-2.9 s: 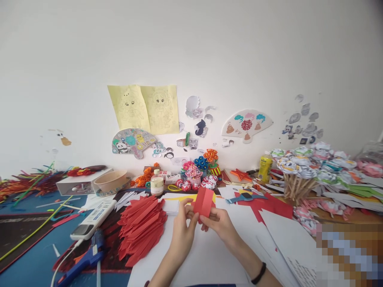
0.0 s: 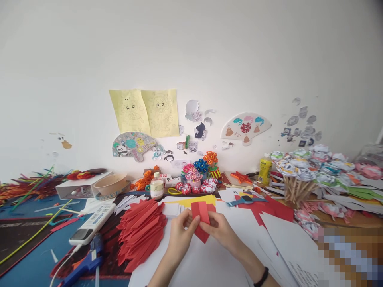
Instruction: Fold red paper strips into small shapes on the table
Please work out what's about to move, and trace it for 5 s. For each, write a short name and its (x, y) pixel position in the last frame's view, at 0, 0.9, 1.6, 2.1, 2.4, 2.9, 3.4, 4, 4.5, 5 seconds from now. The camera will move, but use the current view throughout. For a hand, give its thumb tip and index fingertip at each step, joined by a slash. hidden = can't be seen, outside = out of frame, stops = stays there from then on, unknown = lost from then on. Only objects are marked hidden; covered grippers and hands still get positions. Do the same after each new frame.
left hand: (199, 215)/(197, 223) (197, 218)/(199, 220) (201, 215)/(200, 218) (200, 217)/(198, 222) (200, 217)/(198, 222) (198, 215)/(199, 220) (197, 213)/(198, 223) (202, 218)/(199, 232) (200, 218)/(198, 224) (192, 223)/(193, 226)
right hand: (201, 223)/(198, 223) (200, 219)/(210, 228) (202, 220)/(214, 226) (201, 221)/(216, 226) (201, 221)/(215, 228) (201, 221)/(215, 228) (203, 220)/(216, 227) (203, 219)/(215, 227) (201, 222)/(216, 225) (202, 222)/(201, 216)

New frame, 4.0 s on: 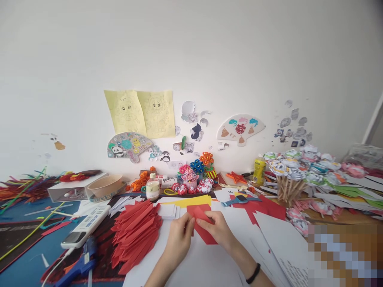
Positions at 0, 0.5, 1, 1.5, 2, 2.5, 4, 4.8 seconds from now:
folded red paper piece: (202, 222) (201, 223) (199, 223) (198, 210) (200, 211) (198, 208) (197, 207) (197, 203)
left hand: (196, 218)/(193, 232) (195, 218)/(192, 224) (187, 223)/(188, 227) (191, 215)/(189, 225) (197, 223)/(196, 231) (192, 223)/(192, 215) (193, 215)/(193, 223) (193, 212)/(192, 217)
right hand: (198, 219)/(210, 226) (196, 222)/(211, 225) (196, 222)/(196, 216) (199, 216)/(195, 214) (197, 216)/(201, 229) (199, 214)/(201, 223) (196, 218)/(193, 220) (195, 213)/(191, 214)

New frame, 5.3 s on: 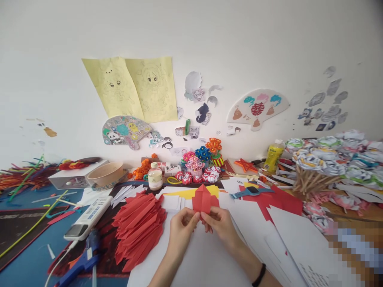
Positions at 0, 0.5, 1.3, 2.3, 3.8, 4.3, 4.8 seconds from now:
folded red paper piece: (203, 200) (205, 201) (203, 206) (202, 215) (203, 231) stops
left hand: (200, 212)/(199, 220) (203, 216)/(201, 227) (196, 213)/(197, 222) (193, 213)/(192, 219) (191, 227)/(195, 229) (190, 226)/(194, 224) (188, 226)/(193, 228)
right hand: (202, 212)/(204, 221) (204, 212)/(206, 221) (202, 216)/(204, 223) (208, 213)/(213, 221) (210, 228)/(212, 225) (211, 224)/(211, 224) (212, 224)/(207, 223)

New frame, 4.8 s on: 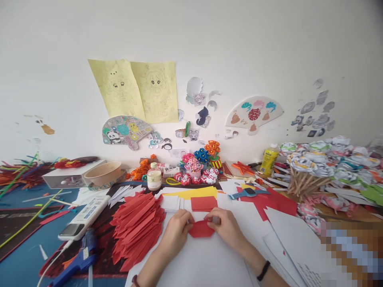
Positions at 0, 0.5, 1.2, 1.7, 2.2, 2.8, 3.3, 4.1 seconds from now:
left hand: (187, 225)/(193, 226) (189, 221)/(194, 230) (191, 224)/(196, 231) (197, 230)/(197, 230) (198, 231)/(198, 230) (197, 231)/(199, 228) (196, 230)/(197, 230) (189, 223)/(202, 221)
right hand: (211, 222)/(207, 222) (213, 222)/(206, 224) (214, 223)/(211, 232) (211, 226)/(213, 236) (217, 229)/(212, 237) (214, 230)/(211, 238) (216, 231)/(210, 238) (219, 234)/(209, 239)

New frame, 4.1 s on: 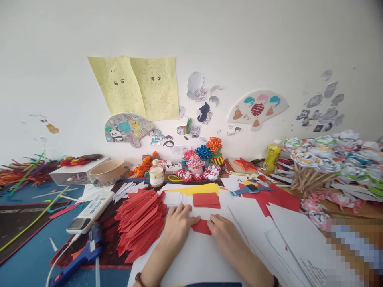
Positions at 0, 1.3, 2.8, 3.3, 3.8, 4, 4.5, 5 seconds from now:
folded red paper piece: (202, 226) (203, 226) (205, 227) (204, 236) (201, 233) (205, 235) stops
left hand: (191, 218)/(204, 216) (191, 217)/(194, 218) (198, 213)/(199, 224) (198, 224)/(200, 232) (197, 225)/(195, 231) (199, 227)/(197, 233) stops
right hand: (221, 229)/(211, 234) (216, 222)/(211, 226) (206, 218)/(208, 233) (203, 226)/(204, 235) (207, 227)/(208, 235) (212, 228)/(213, 236) (211, 225)/(217, 232) (211, 219)/(214, 229)

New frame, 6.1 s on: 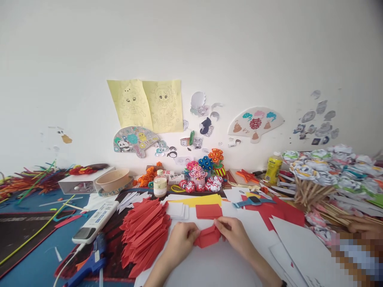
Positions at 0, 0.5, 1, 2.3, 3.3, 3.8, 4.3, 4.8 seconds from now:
left hand: (198, 230)/(197, 242) (197, 222)/(197, 232) (199, 223)/(199, 224) (198, 238)/(200, 237) (195, 235)/(199, 237) (200, 232)/(203, 234) (203, 238)/(204, 236) (203, 238)/(202, 238)
right hand: (214, 220)/(218, 234) (210, 228)/(212, 234) (207, 238)/(209, 245) (215, 236)/(216, 237) (215, 236)/(213, 233) (217, 235)/(215, 238) (213, 234)/(213, 238) (213, 232)/(213, 239)

